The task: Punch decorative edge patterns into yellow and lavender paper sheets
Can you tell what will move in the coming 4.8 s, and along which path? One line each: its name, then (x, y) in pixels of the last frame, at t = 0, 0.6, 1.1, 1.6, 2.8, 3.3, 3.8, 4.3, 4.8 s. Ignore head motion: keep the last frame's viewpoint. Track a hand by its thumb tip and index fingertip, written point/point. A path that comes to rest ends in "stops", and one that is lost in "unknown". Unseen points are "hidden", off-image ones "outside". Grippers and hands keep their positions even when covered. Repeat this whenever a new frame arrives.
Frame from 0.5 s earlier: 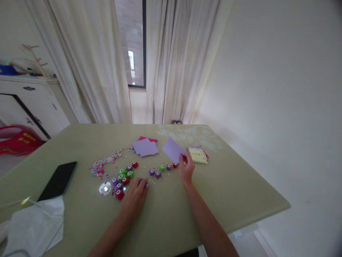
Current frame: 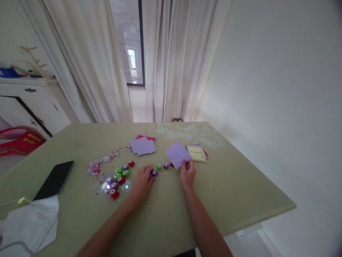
lavender paper sheet: (178, 154) (173, 159) (144, 175) (135, 172) (139, 179) (137, 190) (132, 189) (120, 161) (126, 162)
red craft punch: (114, 193) (114, 193) (114, 193) (114, 193) (114, 193) (114, 193) (121, 185) (143, 184) (145, 178)
left hand: (153, 175)/(154, 166) (129, 175)/(130, 163) (140, 176)/(142, 175) (130, 170)/(131, 175) (129, 179)/(130, 179) (129, 193)/(130, 185) (125, 188)/(132, 184) (119, 167)/(120, 172) (128, 168)/(127, 175)
right hand: (183, 160)/(183, 161) (178, 164)/(179, 166) (148, 170)/(148, 170) (141, 169)/(142, 171) (158, 164)/(145, 168) (136, 172)/(133, 177) (120, 190)/(117, 180) (135, 184)/(137, 175) (140, 175)/(140, 171)

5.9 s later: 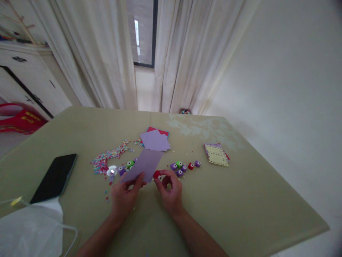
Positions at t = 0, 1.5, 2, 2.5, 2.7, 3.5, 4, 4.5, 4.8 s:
lavender paper sheet: (143, 166) (150, 164) (151, 167) (150, 162) (149, 162) (147, 165) stops
red craft punch: (158, 176) (155, 182) (156, 183) (157, 180) stops
left hand: (143, 174)/(142, 180) (152, 178)/(151, 185) (151, 177)/(149, 185) (150, 176)/(150, 182) (152, 178)/(149, 186) (155, 179)/(151, 184) (154, 179)/(152, 183) (155, 178)/(151, 186) (152, 177)/(149, 185)
right hand: (157, 178)/(159, 175) (150, 186)/(150, 185) (150, 189)/(150, 182) (153, 184)/(152, 178) (154, 182)/(153, 179) stops

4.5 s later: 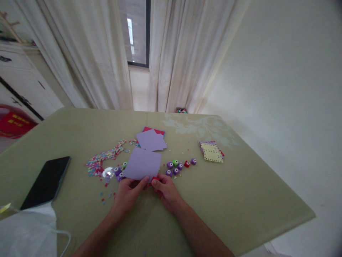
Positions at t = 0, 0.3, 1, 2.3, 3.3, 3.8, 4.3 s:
lavender paper sheet: (143, 164) (141, 164) (143, 165) (125, 159) (122, 153) (134, 159) (135, 159)
red craft punch: (155, 180) (155, 179) (155, 180) (152, 177) (163, 167) stops
green craft punch: hidden hidden hidden hidden (144, 179) (151, 171) (146, 177)
left hand: (151, 177)/(148, 185) (148, 176)/(146, 184) (150, 177)/(147, 186) (136, 170)/(132, 173) (124, 166)/(123, 173) (136, 170)/(134, 176) (136, 170)/(133, 177)
right hand: (151, 181)/(148, 181) (151, 180)/(150, 180) (151, 180)/(149, 183) (153, 182)/(149, 174) (144, 181)/(144, 176) (147, 175)/(154, 171) (142, 182)/(149, 175)

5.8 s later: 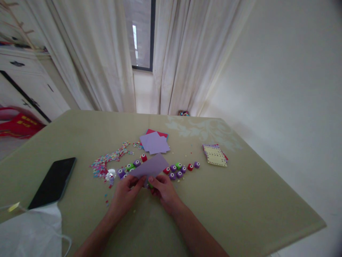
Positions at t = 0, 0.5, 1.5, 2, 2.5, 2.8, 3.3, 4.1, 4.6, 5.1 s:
lavender paper sheet: (149, 168) (149, 170) (119, 155) (127, 157) (139, 163) (137, 163) (134, 161) (148, 164) (150, 166) (151, 165)
green craft punch: (151, 185) (150, 185) (158, 175) (161, 171) hidden hidden hidden hidden hidden hidden
red craft punch: (132, 180) (132, 180) (132, 180) (146, 184) (158, 173) (157, 175) (158, 175) (157, 179) hidden hidden
left hand: (145, 178)/(143, 182) (146, 179)/(146, 184) (126, 166)/(124, 173) (135, 168)/(132, 171) (147, 176)/(143, 181) (147, 176)/(143, 181) (142, 175)/(139, 179) (148, 177)/(145, 184) (148, 178)/(144, 187) (149, 178)/(146, 185)
right hand: (149, 177)/(150, 185) (149, 178)/(149, 183) (151, 175)/(147, 167) (145, 184)/(146, 177) (150, 178)/(158, 173) (147, 180)/(158, 174) (149, 180)/(159, 173) (152, 176)/(153, 181) stops

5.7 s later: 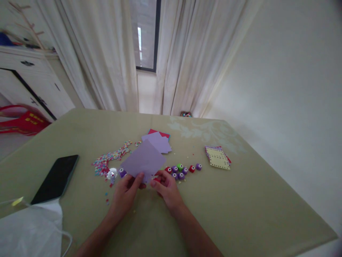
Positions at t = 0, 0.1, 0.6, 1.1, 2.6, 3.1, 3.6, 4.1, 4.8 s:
lavender paper sheet: (143, 161) (139, 159) (122, 153) (127, 155) (145, 164) (149, 165) (151, 167) (152, 168) (148, 165)
red craft punch: (144, 157) (144, 157) (144, 157) (150, 178) (161, 177) (158, 177) stops
left hand: (145, 174)/(142, 182) (141, 171)/(139, 179) (127, 164)/(128, 175) (129, 166)/(130, 177) (146, 176)/(144, 187) (148, 177)/(146, 188) (148, 178)/(146, 189) (149, 179)/(147, 190) (147, 176)/(143, 185)
right hand: (149, 181)/(154, 180) (148, 182)/(155, 178) (152, 172)/(149, 168) (149, 178)/(146, 172) (152, 180)/(162, 175) (156, 176)/(161, 174) (158, 175)/(158, 179) (155, 178)/(156, 181) (156, 177)/(158, 176)

